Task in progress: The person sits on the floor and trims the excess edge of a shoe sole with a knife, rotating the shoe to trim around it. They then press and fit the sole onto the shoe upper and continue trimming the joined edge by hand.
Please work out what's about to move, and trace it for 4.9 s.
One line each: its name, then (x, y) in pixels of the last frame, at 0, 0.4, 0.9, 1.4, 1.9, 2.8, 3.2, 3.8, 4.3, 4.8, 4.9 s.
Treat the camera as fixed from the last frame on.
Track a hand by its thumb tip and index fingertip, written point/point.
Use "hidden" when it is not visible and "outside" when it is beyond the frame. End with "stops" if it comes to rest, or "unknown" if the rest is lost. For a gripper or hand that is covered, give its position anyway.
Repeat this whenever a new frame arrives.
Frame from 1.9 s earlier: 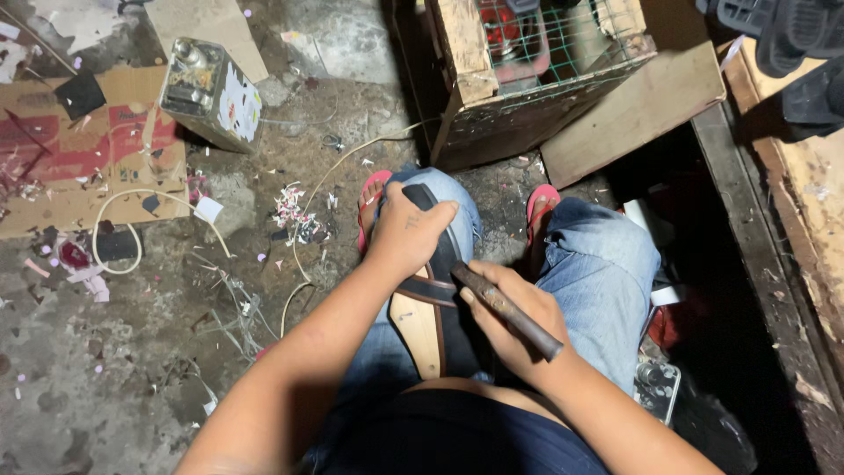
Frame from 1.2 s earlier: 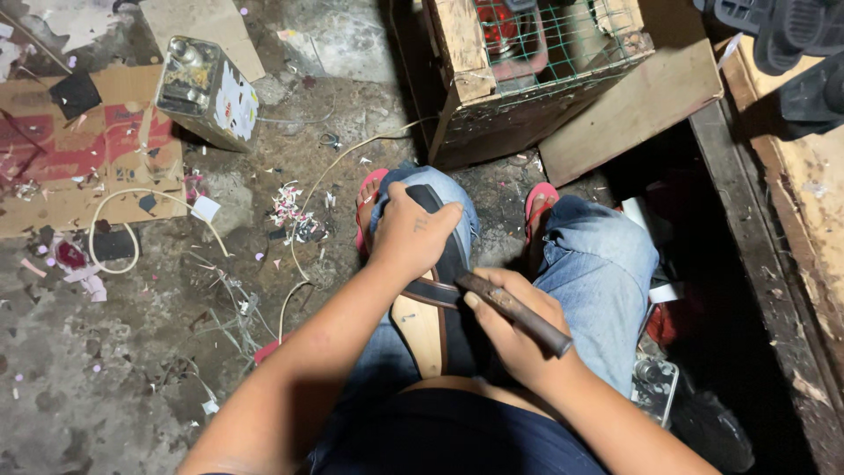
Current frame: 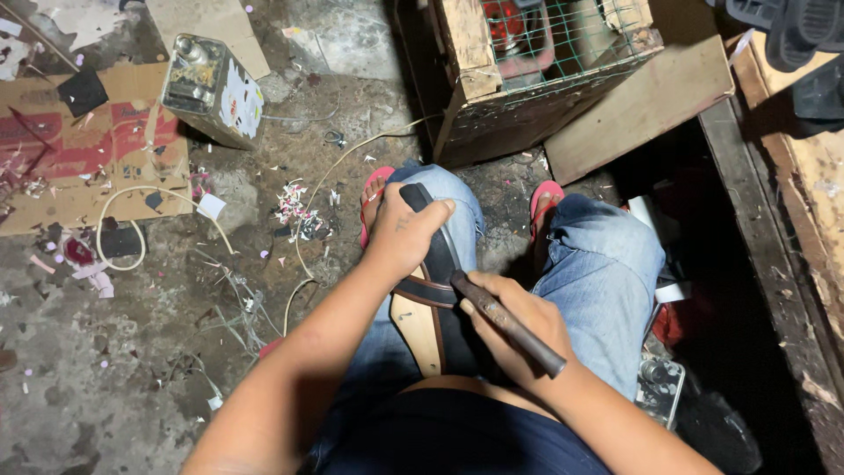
black and brown shoe on a wooden last: (440, 298) (440, 296) (441, 296) (445, 297) (445, 299) (442, 297) (438, 295) (446, 292) (468, 307) (461, 313) (472, 316)
cobbler's hammer: (509, 323) (506, 310) (510, 323) (508, 298) (493, 276) (528, 231) (518, 338) (558, 297) (599, 346) (560, 376) (566, 359)
left hand: (449, 203)/(418, 195) (449, 202)/(412, 192) (453, 203)/(414, 190) (455, 206)/(418, 196) (454, 205)/(428, 195) (443, 195)/(420, 192) (440, 194)/(420, 195) (418, 179)/(447, 196) (454, 207)/(484, 245) (453, 193)/(479, 230) (470, 204)/(492, 239)
right hand: (467, 307)/(470, 275) (466, 300)/(467, 272) (464, 304)/(468, 275) (469, 280)/(478, 249) (455, 268)/(476, 233) (489, 217)/(498, 194) (469, 329)/(478, 291) (528, 304)/(505, 281) (560, 334)/(553, 319) (507, 342)/(524, 339) (519, 327)/(533, 318)

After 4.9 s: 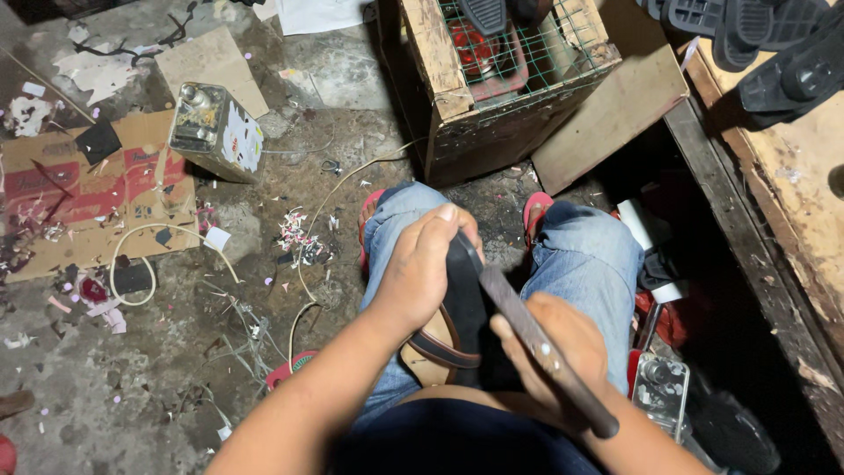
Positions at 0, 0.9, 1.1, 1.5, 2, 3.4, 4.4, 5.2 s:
black and brown shoe on a wooden last: (455, 317) (442, 278) (448, 276) (465, 305) (423, 308) (414, 306) (422, 309) (424, 308)
cobbler's hammer: (546, 351) (598, 335) (572, 363) (556, 344) (518, 333) (502, 335) (495, 319) (501, 312)
left hand: (444, 211)/(470, 243) (419, 202)/(454, 240) (444, 213)/(457, 244) (476, 241)/(483, 259) (413, 193)/(431, 212) (427, 207)/(421, 222) (429, 208)/(429, 222) (418, 188)/(437, 222)
right hand: (500, 324)/(512, 315) (535, 318)/(541, 320) (509, 344)/(524, 340) (487, 314)/(503, 307) (472, 322)/(483, 318) (450, 306)/(460, 262) (449, 295)/(458, 252) (456, 285)/(465, 242)

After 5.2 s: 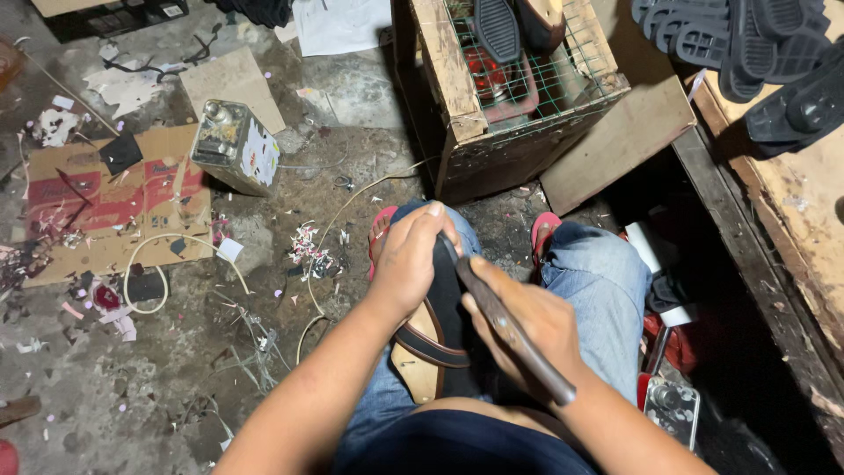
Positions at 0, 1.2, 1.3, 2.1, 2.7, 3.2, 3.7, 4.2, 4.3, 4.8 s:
black and brown shoe on a wooden last: (437, 323) (432, 321) (433, 324) (420, 321) (422, 321) (451, 329) (450, 332) (487, 333) (490, 335) (474, 309)
cobbler's hammer: (513, 330) (505, 302) (500, 291) (506, 351) (497, 350) (540, 245) (528, 325) (623, 310) (652, 369) (585, 387)
left hand: (434, 207)/(451, 240) (416, 207)/(434, 233) (419, 209)/(439, 237) (402, 208)/(408, 229) (406, 209)/(414, 232) (434, 208)/(463, 247) (430, 216)/(459, 251) (536, 366)/(504, 297) (532, 366)/(507, 305) (544, 352)/(532, 285)
right hand: (469, 302)/(479, 260) (458, 305)/(473, 283) (457, 286)/(470, 272) (464, 343)/(479, 331) (455, 333)/(477, 335) (499, 236)/(502, 229) (480, 338)/(488, 302) (566, 288)/(564, 281) (580, 354)/(584, 339) (514, 361)/(536, 349)

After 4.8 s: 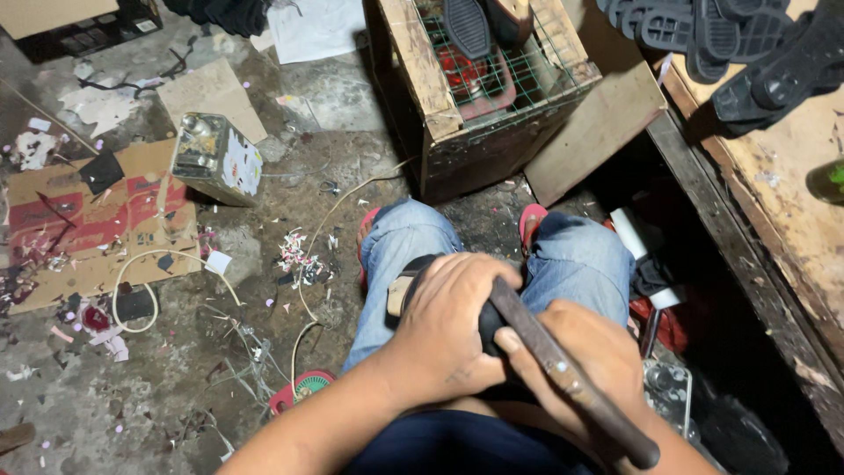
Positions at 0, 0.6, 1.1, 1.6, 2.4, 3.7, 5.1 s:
black and brown shoe on a wooden last: (455, 303) (490, 311) (494, 316) (496, 320) (487, 323) (435, 344) (426, 271)
cobbler's hammer: (570, 373) (655, 428) (633, 431) (633, 414) (601, 413) (542, 389) (578, 367)
left hand: (527, 341)/(510, 275) (522, 357)/(529, 308) (523, 358)/(541, 318) (524, 363)/(542, 321) (456, 291)/(449, 263) (447, 233)/(451, 240) (450, 305)/(437, 238)
right hand: (499, 352)/(519, 339) (593, 410)/(605, 395) (580, 410)/(610, 418) (581, 406)/(601, 407) (553, 390)/(579, 400) (481, 377)/(506, 362) (563, 389)/(590, 373)

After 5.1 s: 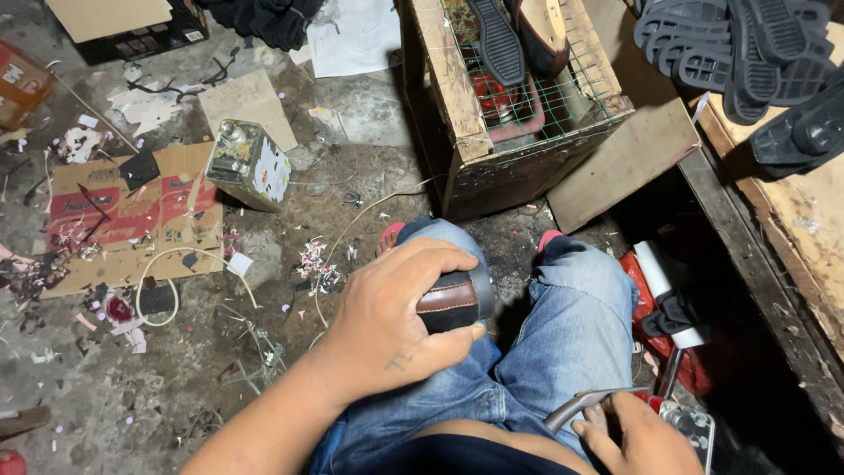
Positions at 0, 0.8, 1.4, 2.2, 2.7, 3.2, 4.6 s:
black and brown shoe on a wooden last: (451, 297) (449, 270) (495, 284) (486, 273) (487, 259) (491, 272) (439, 327)
cobbler's hammer: (593, 402) (592, 397) (624, 370) (609, 350) (605, 354) (609, 361) (553, 325)
left hand: (472, 332)/(464, 265) (479, 291)/(461, 234) (518, 314)/(521, 253) (503, 293)/(523, 249) (505, 279)/(526, 233) (503, 295)/(525, 248) (474, 255)/(486, 242)
right hand: (576, 424)/(605, 410) (593, 406)/(605, 399) (553, 343)/(589, 340) (531, 319)/(565, 330) (552, 328)/(561, 315) (553, 346)/(562, 331) (497, 311)/(538, 318)

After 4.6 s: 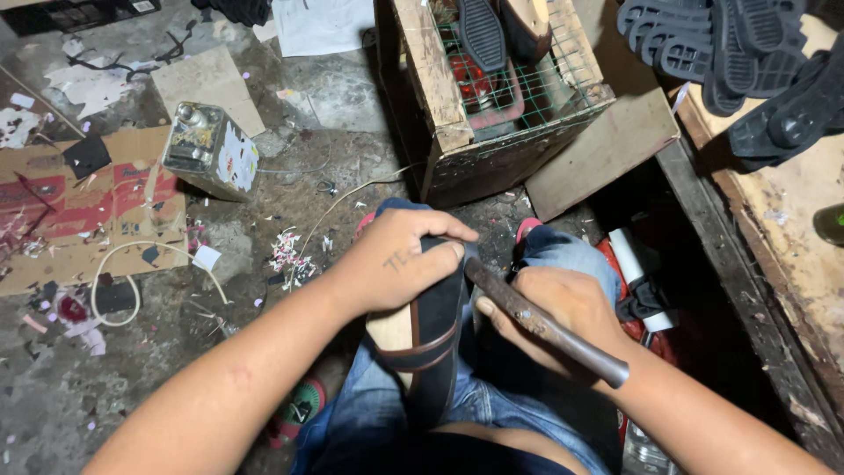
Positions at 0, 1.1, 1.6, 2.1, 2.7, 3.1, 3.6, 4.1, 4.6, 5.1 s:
black and brown shoe on a wooden last: (425, 330) (421, 319) (417, 319) (416, 318) (419, 319) (417, 320) (437, 370) (461, 404) (465, 396) (458, 390)
cobbler's hammer: (541, 325) (476, 316) (477, 334) (484, 355) (476, 311) (513, 263) (558, 394) hidden hidden hidden
left hand: (459, 254)/(471, 239) (437, 232)/(443, 233) (435, 233)/(442, 229) (432, 231)/(440, 232) (432, 228)/(441, 229) (443, 247)/(445, 233) (456, 243)/(470, 233) (477, 268)/(494, 271) (491, 262)/(499, 261) (476, 265)/(485, 261)
right hand: (484, 312)/(525, 317) (441, 308)/(467, 314) (437, 322)/(460, 322) (443, 344)/(468, 339) (438, 305)/(473, 308) (484, 260)/(507, 249) (554, 417)/(576, 404) (478, 384)/(499, 286) (525, 378)/(537, 306) (545, 395)/(547, 363)

